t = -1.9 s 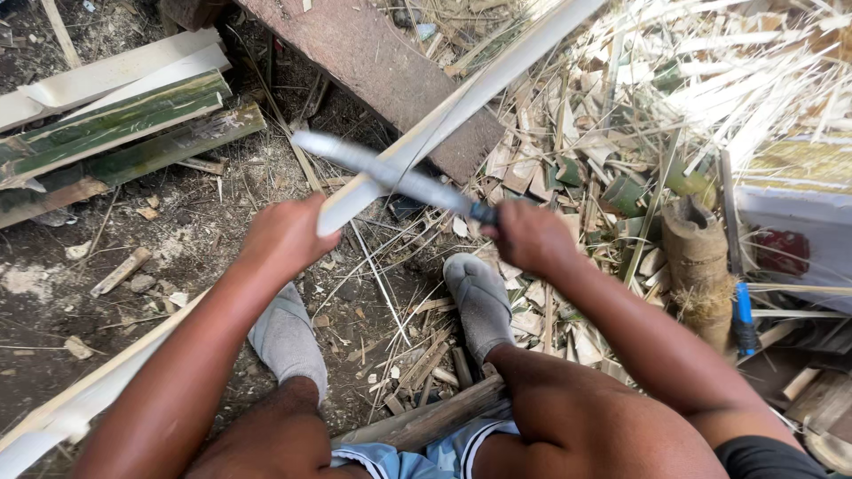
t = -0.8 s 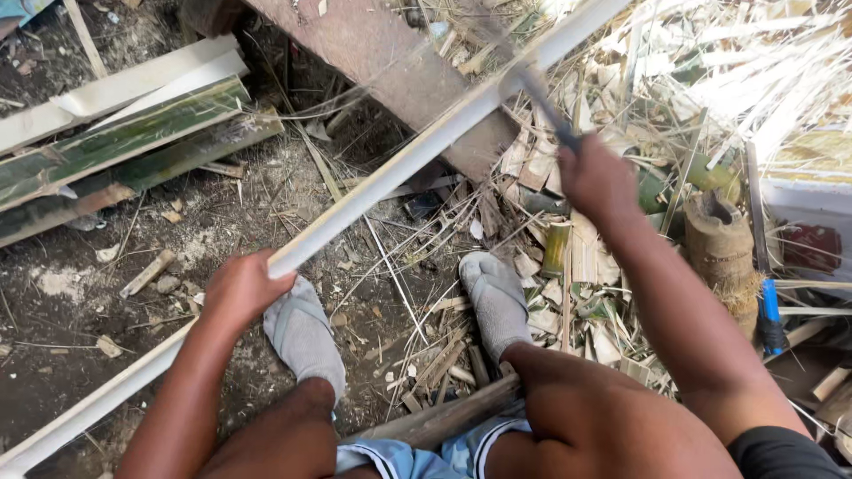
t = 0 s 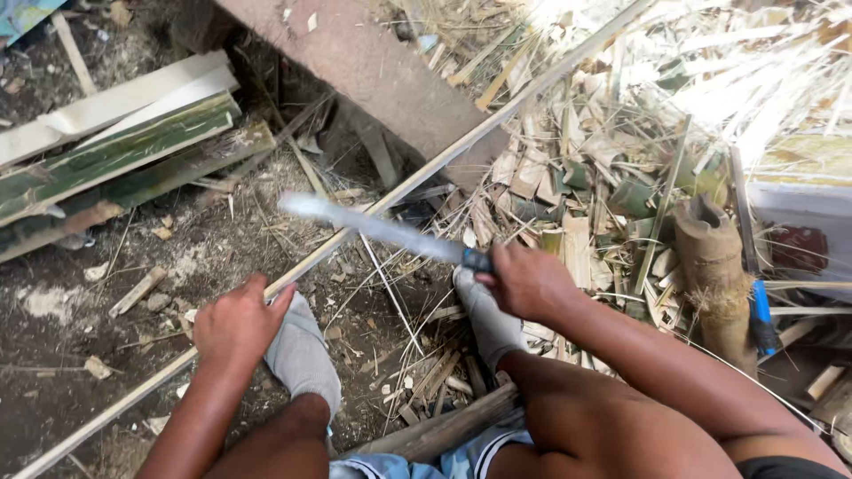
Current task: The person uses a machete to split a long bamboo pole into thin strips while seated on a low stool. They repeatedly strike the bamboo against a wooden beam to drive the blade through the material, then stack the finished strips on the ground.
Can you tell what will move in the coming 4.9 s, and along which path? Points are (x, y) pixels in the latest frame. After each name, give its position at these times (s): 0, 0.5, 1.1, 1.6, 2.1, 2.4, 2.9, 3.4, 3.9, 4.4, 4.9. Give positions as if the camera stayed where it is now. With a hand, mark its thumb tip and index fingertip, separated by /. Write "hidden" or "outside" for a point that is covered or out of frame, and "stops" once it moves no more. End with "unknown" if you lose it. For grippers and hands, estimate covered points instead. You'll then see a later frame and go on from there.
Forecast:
machete with dark handle: (395, 236) (446, 163) (726, 43) (415, 221) (521, 105) (568, 112) (408, 239) (482, 158) (586, 78) (656, 57) (508, 128)
long split bamboo strip: (339, 239) (332, 246) (326, 233) (353, 235) (345, 238) (346, 233) (381, 219) (385, 213) (375, 215) (303, 242) (300, 233)
left hand: (288, 291)/(258, 296) (267, 307)/(244, 311) (224, 324)/(195, 301) (299, 297)/(282, 284) (273, 305)/(258, 283) (249, 324)/(235, 304) (327, 286)/(316, 282) (296, 304)/(288, 300) (256, 340)/(249, 332) (144, 395)/(142, 376) (341, 263)/(295, 209)
right hand: (505, 251)/(521, 243) (528, 219)/(546, 220) (705, 105)/(726, 116) (498, 253)/(514, 246) (545, 193)/(564, 196) (604, 184)/(604, 193) (491, 261)/(509, 244) (527, 219)/(544, 220) (582, 176)/(596, 185) (646, 134)/(659, 148) (544, 207)/(564, 204)

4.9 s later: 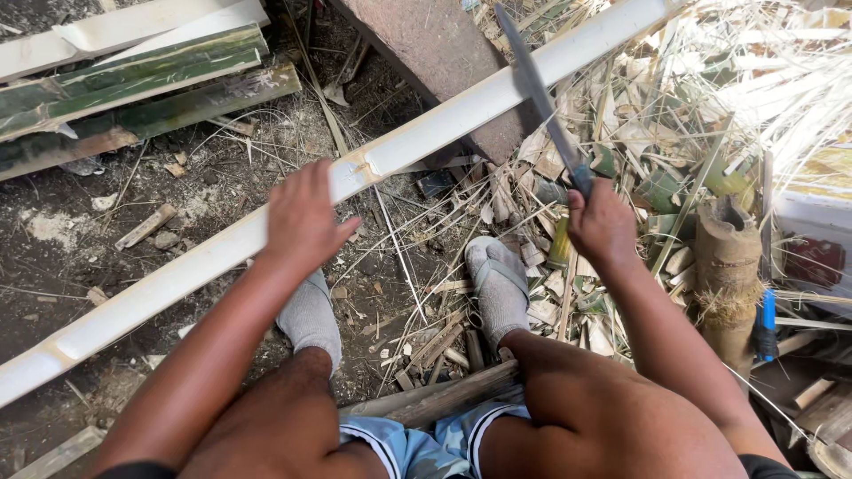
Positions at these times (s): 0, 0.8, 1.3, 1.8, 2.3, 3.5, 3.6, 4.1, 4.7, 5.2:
machete with dark handle: (545, 106) (576, 96) (588, 110) (564, 126) (630, 106) (497, 103) (435, 164) (574, 90) (587, 80) (511, 99)
long split bamboo strip: (319, 190) (325, 207) (351, 220) (364, 207) (357, 203) (307, 195) (308, 197) (315, 189) (304, 210) (307, 225)
left hand: (357, 226)/(316, 165) (271, 258)/(245, 235) (335, 247)/(322, 223) (336, 242)/(322, 222) (342, 238)/(331, 224) (286, 227)/(257, 230) (288, 228)/(261, 228) (285, 227)/(256, 239) (302, 252)/(273, 244) (309, 246)/(274, 235)
right hand: (569, 194)/(589, 193) (586, 179)/(607, 181) (579, 190)/(595, 196) (595, 197)/(613, 200) (678, 165)/(689, 176) (534, 199)/(557, 201) (520, 222)/(541, 216) (610, 162)/(624, 161) (597, 185)/(614, 180) (545, 185)/(556, 192)

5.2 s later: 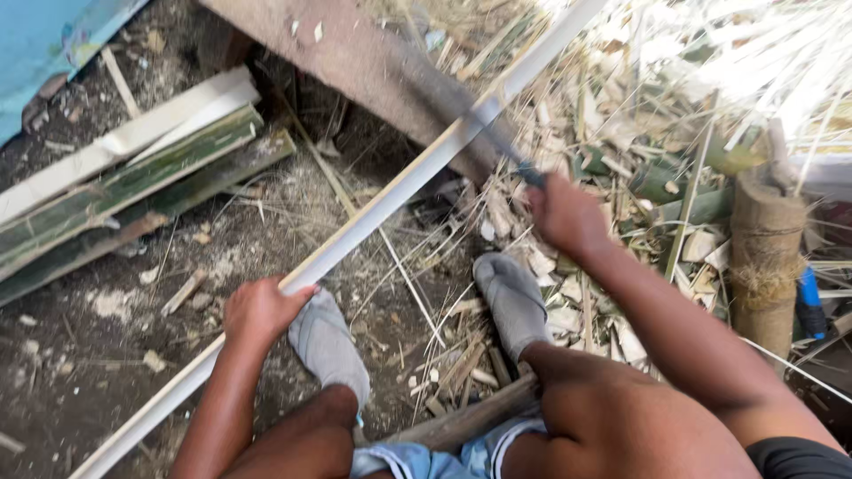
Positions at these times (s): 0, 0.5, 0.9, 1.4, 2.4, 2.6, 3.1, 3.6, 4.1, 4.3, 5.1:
machete with dark handle: (477, 122) (462, 134) (687, 20) (468, 151) (680, 28) (585, 77) (501, 137) (418, 230) (431, 192) (548, 99) (560, 92)
long split bamboo strip: (313, 269) (318, 263) (312, 273) (327, 272) (330, 266) (319, 258) (320, 275) (320, 269) (323, 267) stops
left hand: (316, 288)/(286, 282) (317, 289)/(282, 282) (314, 291)/(284, 297) (296, 309)/(292, 297) (292, 306)/(292, 281) (277, 300)/(278, 290) (334, 280)/(305, 274) (331, 280)/(304, 274) (337, 278)/(310, 272) (337, 279)/(308, 267) (340, 282)/(314, 264)
right hand: (524, 196)/(539, 200) (544, 176)/(560, 177) (665, 86)/(674, 104) (521, 217)/(542, 218) (691, 99)/(710, 108) (608, 180)/(632, 179) (546, 206)/(560, 200) (517, 216)/(532, 212) (521, 211)/(535, 207) (549, 165)/(571, 167) (563, 161)/(580, 170)

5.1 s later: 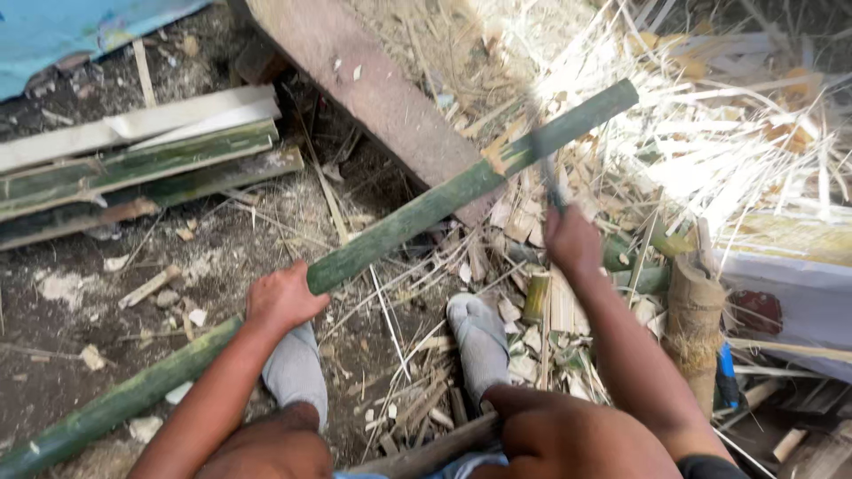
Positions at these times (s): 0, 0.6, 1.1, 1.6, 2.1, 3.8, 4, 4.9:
machete with dark handle: (546, 162) (538, 186) (526, 185) (522, 150) (490, 203) (461, 213) (493, 197) (492, 183)
long split bamboo strip: (313, 279) (322, 280) (320, 279) (345, 232) (307, 253) hidden (100, 293) (271, 278)
left hand: (325, 296)/(301, 276) (326, 302)/(314, 282) (325, 302)/(315, 284) (359, 260)/(339, 206) (149, 376)/(119, 358) unknown
right hand: (542, 219)/(555, 229) (564, 224)/(580, 224) (543, 235)/(558, 239) (535, 249)/(544, 251) (509, 275)/(519, 278) (507, 293)/(516, 275) (516, 287)/(525, 279) (521, 252)/(537, 242)

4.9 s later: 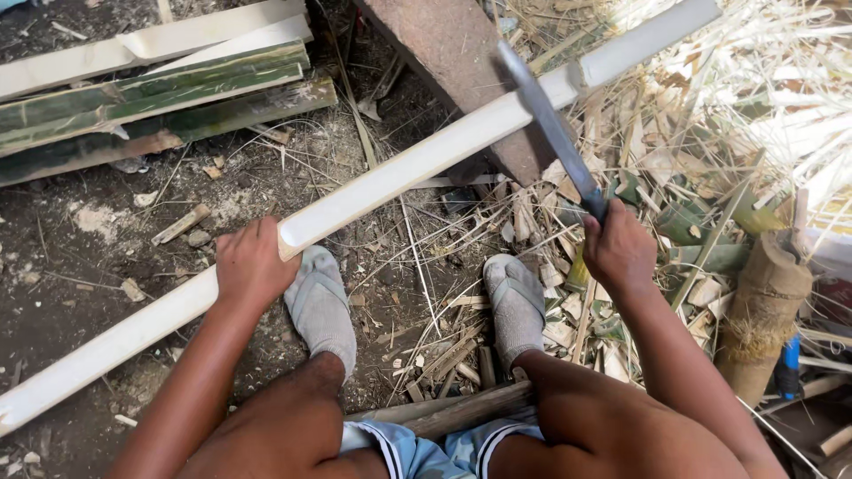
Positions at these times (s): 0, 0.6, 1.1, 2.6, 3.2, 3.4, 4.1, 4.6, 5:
machete with dark handle: (554, 133) (439, 222) (567, 101) (631, 101) (759, 78) (581, 126) (572, 122) (466, 208) (583, 135)
long split bamboo strip: (300, 230) (334, 239) (335, 242) (328, 240) (324, 251) (324, 243) (320, 261) (325, 253) (320, 251)
left hand: (303, 252)/(275, 224) (327, 254)/(309, 240) (330, 258)/(314, 242) (318, 263)/(304, 245) (319, 273)/(301, 243) (323, 255)/(303, 235) (320, 267)/(296, 259) (326, 257)/(303, 248) (317, 272)/(292, 254)
right hand: (578, 218)/(598, 207) (539, 228)/(561, 232) (581, 207)/(593, 212) (634, 204)/(650, 206) (733, 157)/(747, 170) (605, 217)/(623, 213) (579, 215)/(597, 221) (566, 235)/(579, 229) (628, 207)/(641, 214)

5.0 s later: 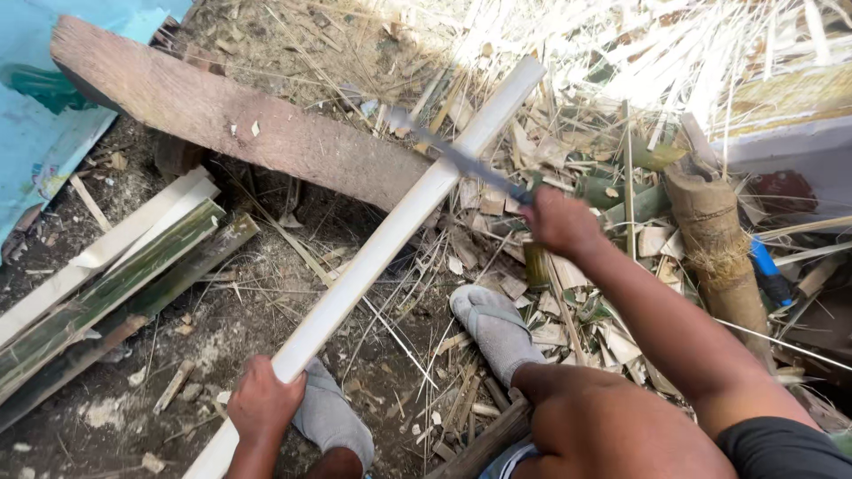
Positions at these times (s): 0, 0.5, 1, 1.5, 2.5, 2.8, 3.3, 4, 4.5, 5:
machete with dark handle: (466, 162) (385, 297) (414, 223) (518, 119) (388, 271) (428, 194) (410, 268) (455, 163) (487, 173) (455, 207)
long split bamboo strip: (293, 357) (312, 335) (281, 361) (280, 372) (302, 332) (294, 335) (282, 368) (284, 368) (282, 366) (289, 368)
left hand: (297, 376)/(268, 370) (316, 350)/(295, 346) (270, 389)/(261, 373) (270, 396)/(259, 384) (317, 339)/(301, 349) (301, 345)/(286, 350) (285, 382)/(268, 384) (286, 382)/(270, 383) (288, 376)/(271, 379) (283, 394)/(269, 386)
right hand: (533, 203)/(550, 202) (482, 281)/(499, 267) (493, 264)/(513, 263) (530, 202)/(550, 206) (471, 291)/(492, 274) (489, 253)/(509, 249) (517, 260)/(532, 253) (519, 227)/(538, 220) (574, 187)/(585, 173) (553, 229)/(565, 227)

